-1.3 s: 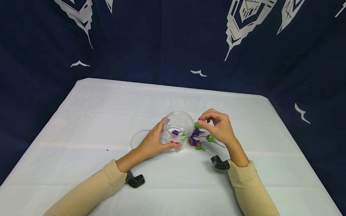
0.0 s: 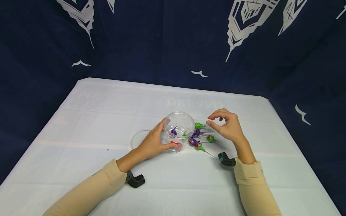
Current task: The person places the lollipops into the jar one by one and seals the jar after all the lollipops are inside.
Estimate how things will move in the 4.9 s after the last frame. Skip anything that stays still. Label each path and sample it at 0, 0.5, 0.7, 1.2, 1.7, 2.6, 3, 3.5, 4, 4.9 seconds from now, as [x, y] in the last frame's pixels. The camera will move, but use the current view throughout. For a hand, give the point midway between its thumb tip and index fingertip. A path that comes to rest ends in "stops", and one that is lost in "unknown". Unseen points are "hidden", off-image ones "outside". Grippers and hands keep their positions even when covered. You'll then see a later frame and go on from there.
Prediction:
green lollipop: [200, 126] [200, 126] [200, 126] [200, 126] [200, 126] [199, 126] [200, 126] [200, 125] [202, 121] [202, 116]

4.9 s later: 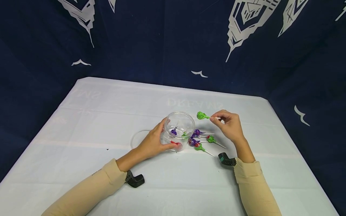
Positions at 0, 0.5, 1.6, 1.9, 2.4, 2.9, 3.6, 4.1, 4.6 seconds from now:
green lollipop: [202, 116] [202, 114] [193, 119] [189, 121] [184, 133] stops
right hand: [215, 119] [216, 117] [207, 121] [203, 123] [202, 123] [203, 122] [205, 122] [208, 124] [210, 125]

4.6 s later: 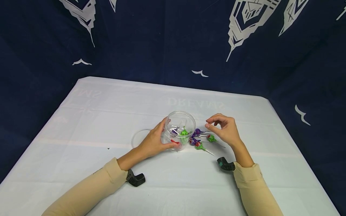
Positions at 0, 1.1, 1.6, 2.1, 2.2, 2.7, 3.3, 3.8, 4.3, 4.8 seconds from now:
purple lollipop: [198, 131] [198, 131] [198, 131] [198, 131] [198, 131] [198, 131] [198, 131] [200, 129] [201, 126] [202, 122]
right hand: [211, 125] [211, 128] [211, 130] [211, 133] [211, 134] [211, 133] [211, 133] [213, 131] [214, 129] [216, 126]

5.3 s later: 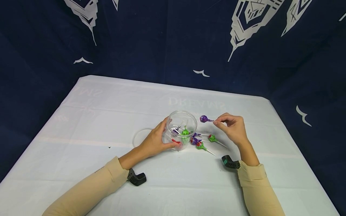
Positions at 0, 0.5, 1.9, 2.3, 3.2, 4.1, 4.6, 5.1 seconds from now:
purple lollipop: [204, 119] [205, 117] [195, 117] [191, 118] [177, 127] stops
right hand: [218, 123] [221, 121] [210, 119] [206, 119] [197, 118] [203, 116] [208, 121] [212, 125]

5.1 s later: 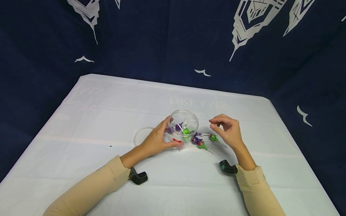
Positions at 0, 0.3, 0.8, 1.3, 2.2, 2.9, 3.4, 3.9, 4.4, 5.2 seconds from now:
green lollipop with red top: [214, 138] [214, 138] [214, 138] [214, 138] [214, 138] [213, 138] [214, 138] [214, 136] [214, 135] [216, 131]
right hand: [214, 124] [216, 126] [219, 127] [220, 131] [223, 140] [224, 144] [224, 144] [224, 142] [226, 139] [228, 135]

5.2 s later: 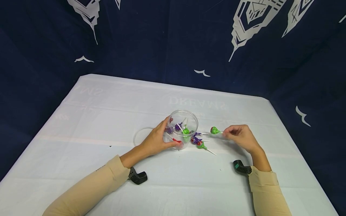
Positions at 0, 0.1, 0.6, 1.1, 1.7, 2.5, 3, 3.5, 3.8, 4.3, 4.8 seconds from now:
green lollipop with red top: [215, 131] [216, 129] [216, 125] [214, 122] [212, 118] [202, 117] [196, 118] [187, 119] [174, 135] stops
right hand: [227, 135] [227, 133] [228, 129] [227, 126] [225, 123] [216, 120] [209, 119] [199, 118] [198, 117] [199, 118] [201, 118]

